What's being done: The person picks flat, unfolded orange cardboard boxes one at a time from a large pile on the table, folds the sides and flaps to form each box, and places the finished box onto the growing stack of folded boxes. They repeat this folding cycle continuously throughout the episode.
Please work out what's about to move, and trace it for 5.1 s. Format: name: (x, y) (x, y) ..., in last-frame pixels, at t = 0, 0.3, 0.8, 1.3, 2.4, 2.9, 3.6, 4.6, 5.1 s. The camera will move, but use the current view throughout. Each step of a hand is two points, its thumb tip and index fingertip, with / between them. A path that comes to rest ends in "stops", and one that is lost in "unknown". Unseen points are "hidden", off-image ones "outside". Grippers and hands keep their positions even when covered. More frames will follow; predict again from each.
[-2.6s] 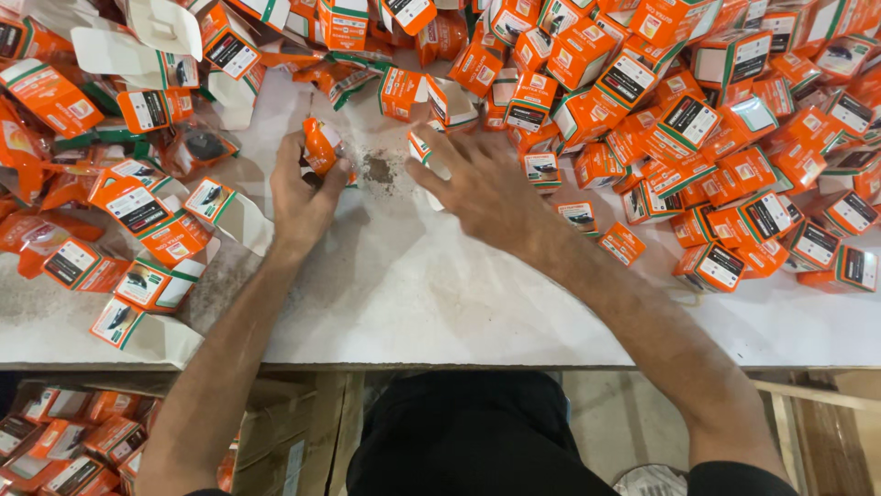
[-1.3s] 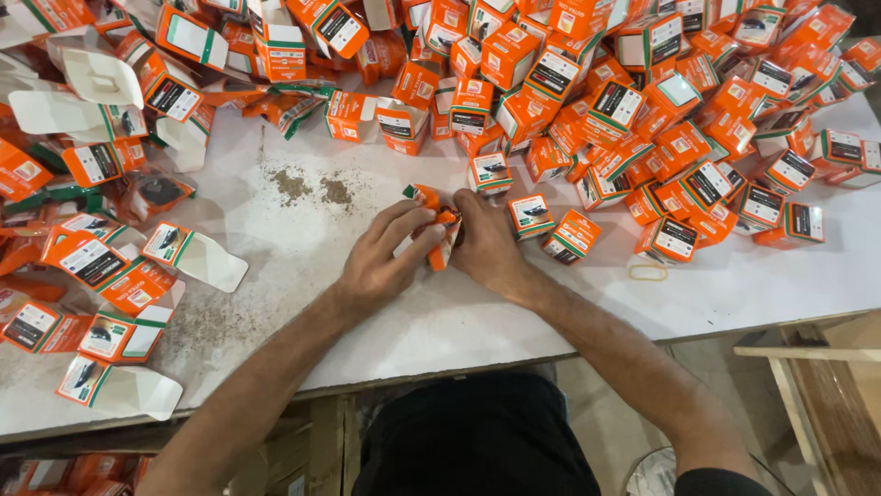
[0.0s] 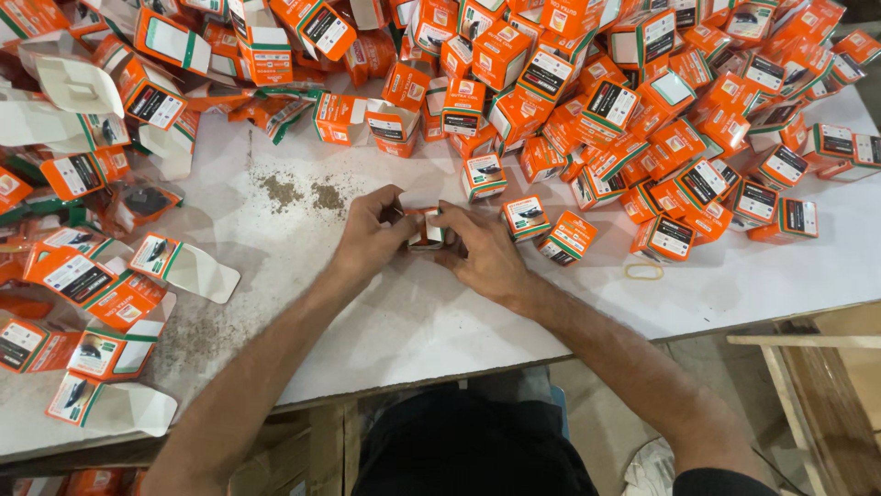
small orange cardboard box: (428, 230) (434, 239) (440, 236) outside hidden hidden hidden hidden hidden
small orange cardboard box: (339, 118) (339, 118) (339, 118) (331, 116) (407, 212) (414, 218) (403, 206) (410, 216) (457, 152)
orange plastic packet: (277, 112) (277, 112) (277, 112) (277, 112) (366, 208) (401, 207) (406, 208) hidden hidden
left hand: (422, 222)/(420, 216) (435, 267)/(435, 233) (417, 263)/(424, 245) (336, 148)/(347, 91) (372, 227)/(334, 206) (417, 244)/(410, 207) (398, 198)/(396, 197) (407, 236)/(407, 218) (392, 206)/(374, 164)
right hand: (431, 257)/(434, 221) (436, 255)/(453, 213) (433, 258)/(450, 213) (470, 132)/(500, 50) (414, 237)/(416, 195) (420, 241)/(417, 195) (418, 239)/(425, 185) (422, 243)/(431, 205) (476, 166)/(468, 123)

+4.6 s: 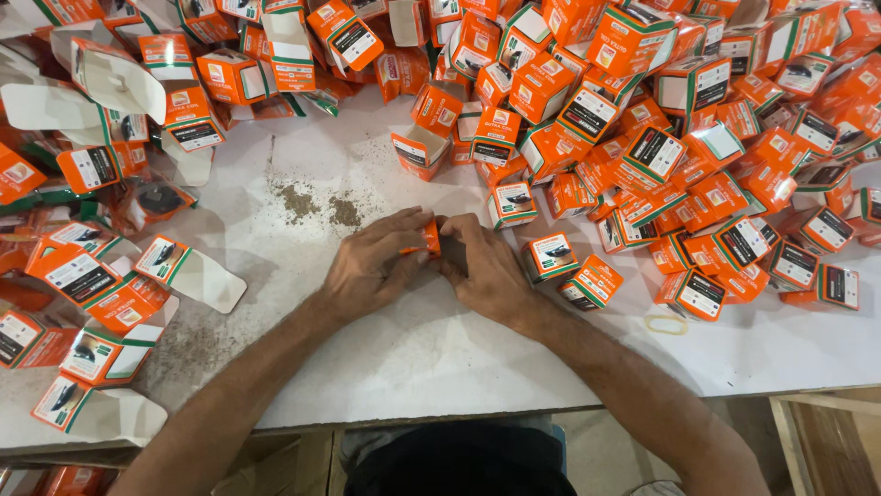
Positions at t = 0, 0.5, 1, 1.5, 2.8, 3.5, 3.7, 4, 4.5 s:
small orange cardboard box: (428, 238) (486, 183) hidden hidden hidden hidden hidden hidden hidden
small orange cardboard box: (418, 152) (418, 152) (427, 243) (417, 237) (420, 236) (415, 235) (420, 233) (433, 241) (435, 243)
left hand: (423, 257)/(424, 239) (410, 226)/(397, 183) (416, 225)/(418, 166) (357, 115)/(332, 77) (418, 236)/(408, 209) (411, 222)/(414, 229) (414, 224)/(418, 202) (423, 265)/(430, 238) (410, 269)/(427, 249)
right hand: (436, 264)/(449, 226) (502, 196)/(501, 154) (415, 275)/(442, 184) (411, 270)/(431, 194) (431, 272)/(436, 211) (438, 266)/(425, 224) (436, 264)/(431, 225) (441, 266)/(451, 219) (431, 269)/(442, 218)

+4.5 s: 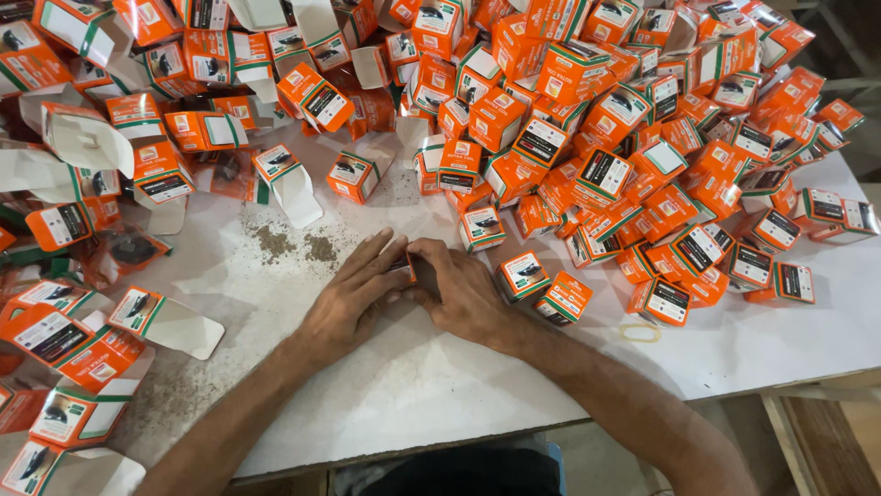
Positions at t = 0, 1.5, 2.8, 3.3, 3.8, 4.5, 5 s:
small orange cardboard box: (354, 176) (385, 266) (388, 261) (388, 266) (392, 264) (394, 266) (562, 61)
orange plastic packet: (231, 176) (222, 158) (396, 260) hidden hidden hidden hidden
small orange cardboard box: (281, 169) (281, 169) (281, 169) (281, 169) (281, 169) (281, 169) (326, 200)
left hand: (389, 298)/(404, 276) (237, 196)/(240, 143) (390, 254)/(389, 237) (390, 262)/(388, 256) (392, 283)/(393, 261) (398, 307)/(393, 277) (318, 217)/(324, 185)
right hand: (410, 295)/(416, 245) (389, 290)/(396, 238) (402, 292)/(405, 239) (409, 288)/(395, 250) (401, 289)/(420, 247) (407, 296)/(405, 240) (404, 248)/(431, 159)

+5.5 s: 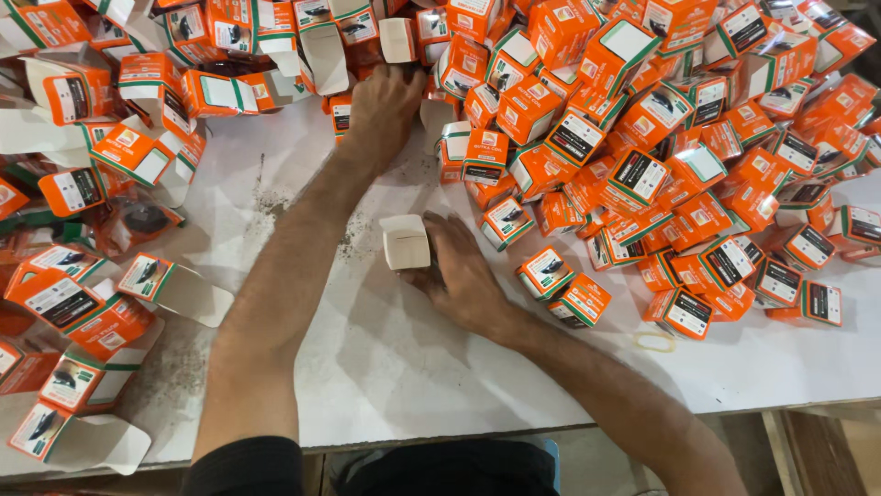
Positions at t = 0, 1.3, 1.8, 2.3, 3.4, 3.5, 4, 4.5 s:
small orange cardboard box: (406, 244) (401, 247) (402, 251) (408, 254) (558, 71) (608, 45) hidden hidden
orange plastic packet: (395, 80) (400, 241) (396, 246) hidden hidden hidden hidden hidden
small orange cardboard box: (340, 117) (340, 117) (340, 117) (340, 117) (340, 117) (323, 171) (395, 240) (397, 250)
left hand: (409, 103)/(423, 63) (405, 244)/(379, 207) (380, 255)/(400, 239) (400, 265)/(407, 237) (369, 226)/(328, 176) (365, 193)/(310, 153) (325, 125)/(333, 83) (313, 178)/(312, 142)
right hand: (402, 277)/(422, 220) (413, 281)/(412, 235) (420, 278)/(410, 240) (417, 274)/(429, 237) (484, 147)/(566, 85) (453, 191)/(516, 120) (398, 270)/(413, 218) (405, 280)/(412, 223)

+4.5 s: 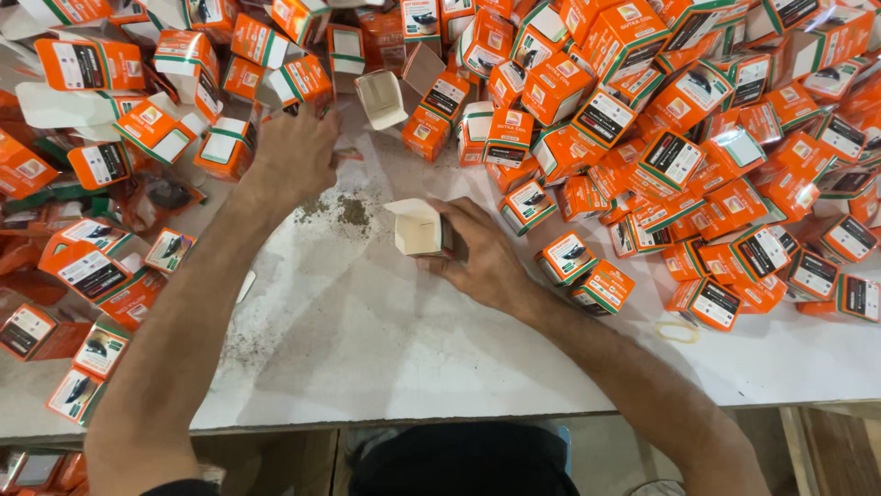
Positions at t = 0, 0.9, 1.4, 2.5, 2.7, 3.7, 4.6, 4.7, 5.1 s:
orange plastic packet: (335, 156) (428, 230) (429, 240) hidden hidden hidden hidden hidden hidden
small orange cardboard box: (381, 96) (381, 96) (381, 96) (381, 96) (381, 96) (374, 98) (425, 207) (429, 185) (426, 177)
left hand: (331, 158)/(331, 121) (435, 241)/(427, 228) (422, 232)/(410, 222) (423, 262)/(429, 234) (423, 257)/(430, 238) (360, 131)/(360, 101) outside outside (403, 15)/outside
right hand: (422, 263)/(431, 205) (433, 263)/(437, 219) (435, 272)/(444, 208) (433, 266)/(454, 223) (432, 267)/(454, 224) (444, 203)/(453, 147) (404, 280)/(414, 217) stops

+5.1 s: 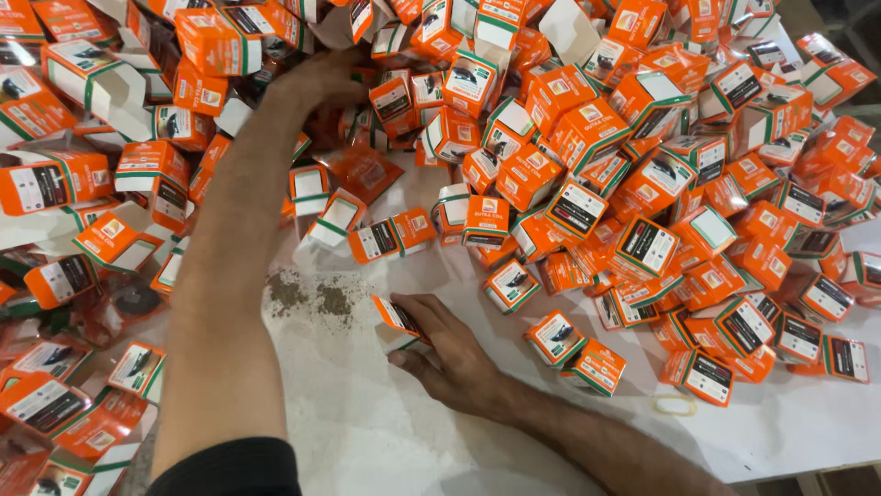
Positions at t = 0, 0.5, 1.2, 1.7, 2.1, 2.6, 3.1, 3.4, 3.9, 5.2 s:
small orange cardboard box: (398, 325) (415, 302) (425, 303) (433, 303) (438, 315) (419, 320) (417, 312) (415, 300) (420, 314) (649, 95)
orange plastic packet: (363, 172) (363, 172) (363, 172) (366, 268) (430, 321) (412, 313) (415, 290) hidden hidden hidden
left hand: (375, 95)/(369, 67) (369, 207)/(350, 134) (359, 240)/(377, 221) (370, 300)/(379, 261) (420, 347)/(427, 326) (420, 345)/(417, 302) (418, 297)/(405, 287) (419, 289)/(415, 265) (412, 296)/(414, 292) (401, 200)/(397, 166)
right hand: (392, 360)/(395, 298) (405, 312)/(413, 267) (410, 315)/(434, 271) (436, 315)/(429, 283) (447, 356)/(433, 282) (433, 339)/(421, 290) (428, 337)/(421, 285) (426, 338)/(437, 269) (428, 337)/(426, 300) (459, 239)/(515, 164)

